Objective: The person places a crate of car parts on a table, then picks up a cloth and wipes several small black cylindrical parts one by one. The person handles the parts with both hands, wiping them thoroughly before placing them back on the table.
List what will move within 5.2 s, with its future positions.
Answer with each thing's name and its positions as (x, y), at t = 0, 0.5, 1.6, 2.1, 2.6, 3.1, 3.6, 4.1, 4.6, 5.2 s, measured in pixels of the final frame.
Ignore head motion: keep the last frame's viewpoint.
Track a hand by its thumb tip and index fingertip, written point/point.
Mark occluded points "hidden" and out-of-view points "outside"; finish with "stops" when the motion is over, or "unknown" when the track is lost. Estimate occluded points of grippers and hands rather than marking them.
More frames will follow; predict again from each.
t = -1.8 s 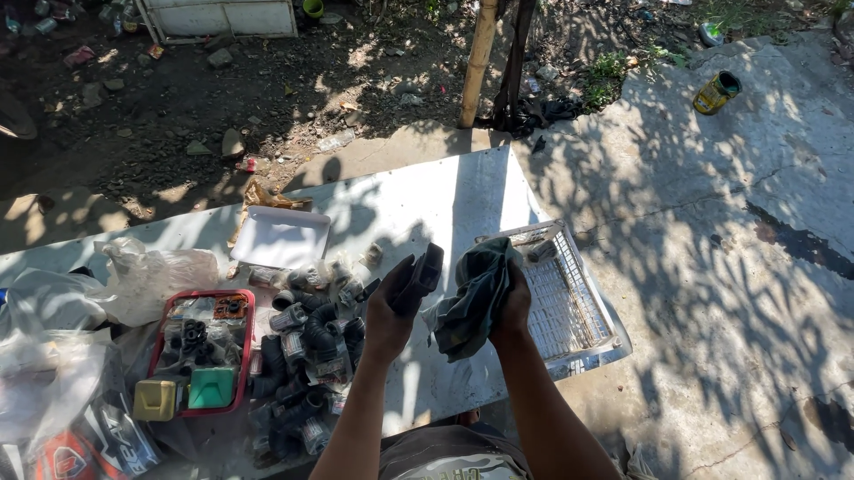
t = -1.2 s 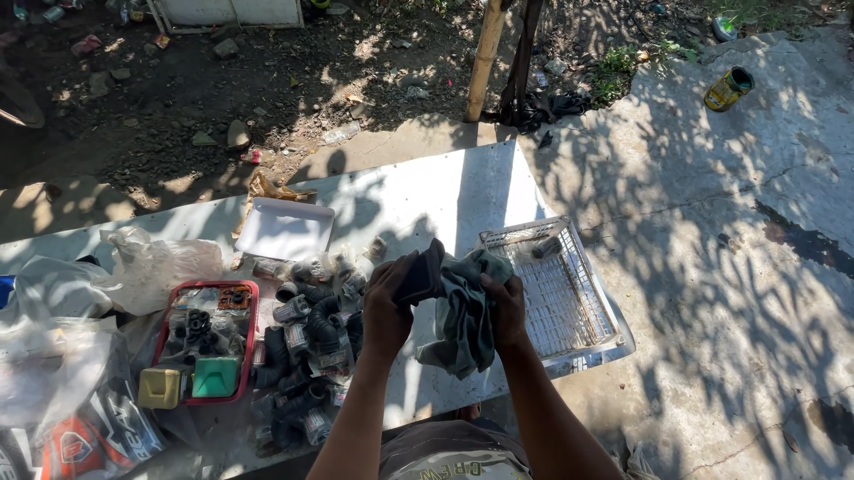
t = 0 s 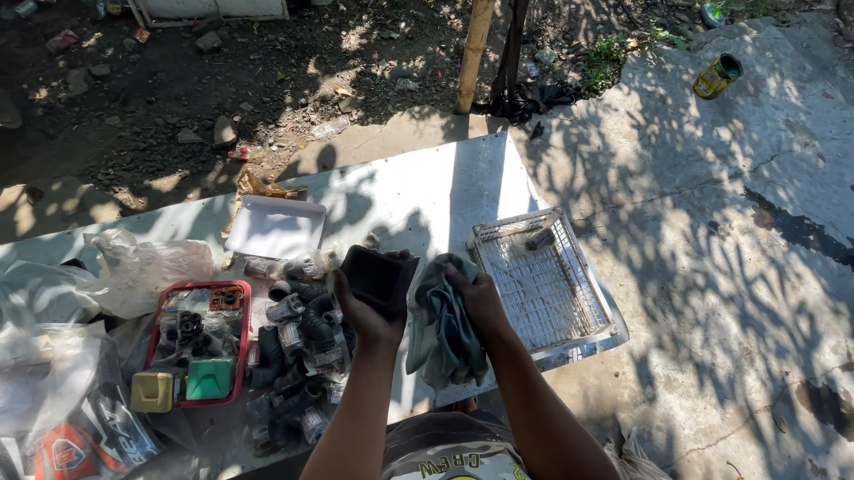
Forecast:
grey-green wiping cloth: (443, 323) (423, 308) (429, 322) (448, 311) (445, 292) (421, 306) (420, 309) (416, 311) (420, 311) (409, 315)
left hand: (333, 263)/(367, 241) (346, 269)/(377, 259) (363, 268)/(385, 254) (323, 267)/(367, 253) (337, 263)/(368, 254) (359, 256)/(384, 255) (368, 246)/(379, 254) (349, 258)/(375, 256) (357, 255)/(386, 255) (338, 239)/(349, 242)
right hand: (445, 269)/(449, 295) (405, 290)/(429, 299) (418, 296)/(430, 303) (460, 266)/(458, 274) (442, 294)/(451, 293) (411, 312)/(410, 309) (413, 323)/(413, 307) (414, 322)/(401, 299) (420, 316)/(412, 297) (413, 326)/(397, 312)

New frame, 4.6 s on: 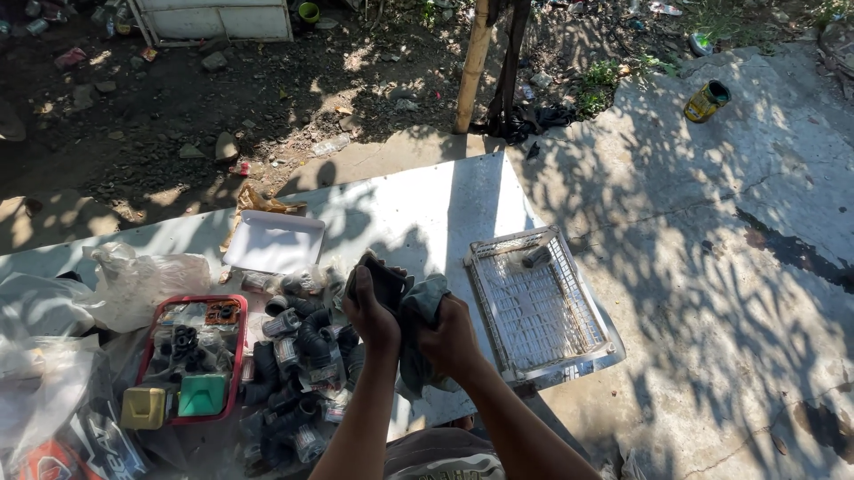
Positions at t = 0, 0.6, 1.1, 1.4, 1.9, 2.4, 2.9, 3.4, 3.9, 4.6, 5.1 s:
black boxy rubber car part: (384, 283) (367, 281) (371, 276) (389, 275) (421, 283) (417, 340) (487, 268) (503, 281) (484, 299) hidden hidden
grey-green wiping cloth: (420, 321) (409, 325) (432, 321) (449, 285) (461, 311) (457, 349) (519, 305) (537, 346) (544, 302) (493, 315) (535, 327)
left hand: (358, 264)/(387, 264) (340, 249)/(351, 251) (325, 252)/(366, 242) (353, 251)/(381, 248) (390, 262)/(420, 264) (389, 330)/(416, 317) (462, 242)/(490, 246) (479, 258)/(486, 263) (459, 271)/(468, 285) (501, 303)/(515, 274) (542, 303)/(534, 311)
right hand: (420, 326)/(412, 307) (413, 336)/(397, 321) (439, 299)/(441, 304) (420, 287)/(440, 296) (436, 336)/(461, 343) (473, 386)/(469, 378) (513, 325)/(513, 312) (520, 312)/(529, 336) (582, 290)/(570, 282) (521, 281)/(517, 311) (566, 313)/(561, 336)

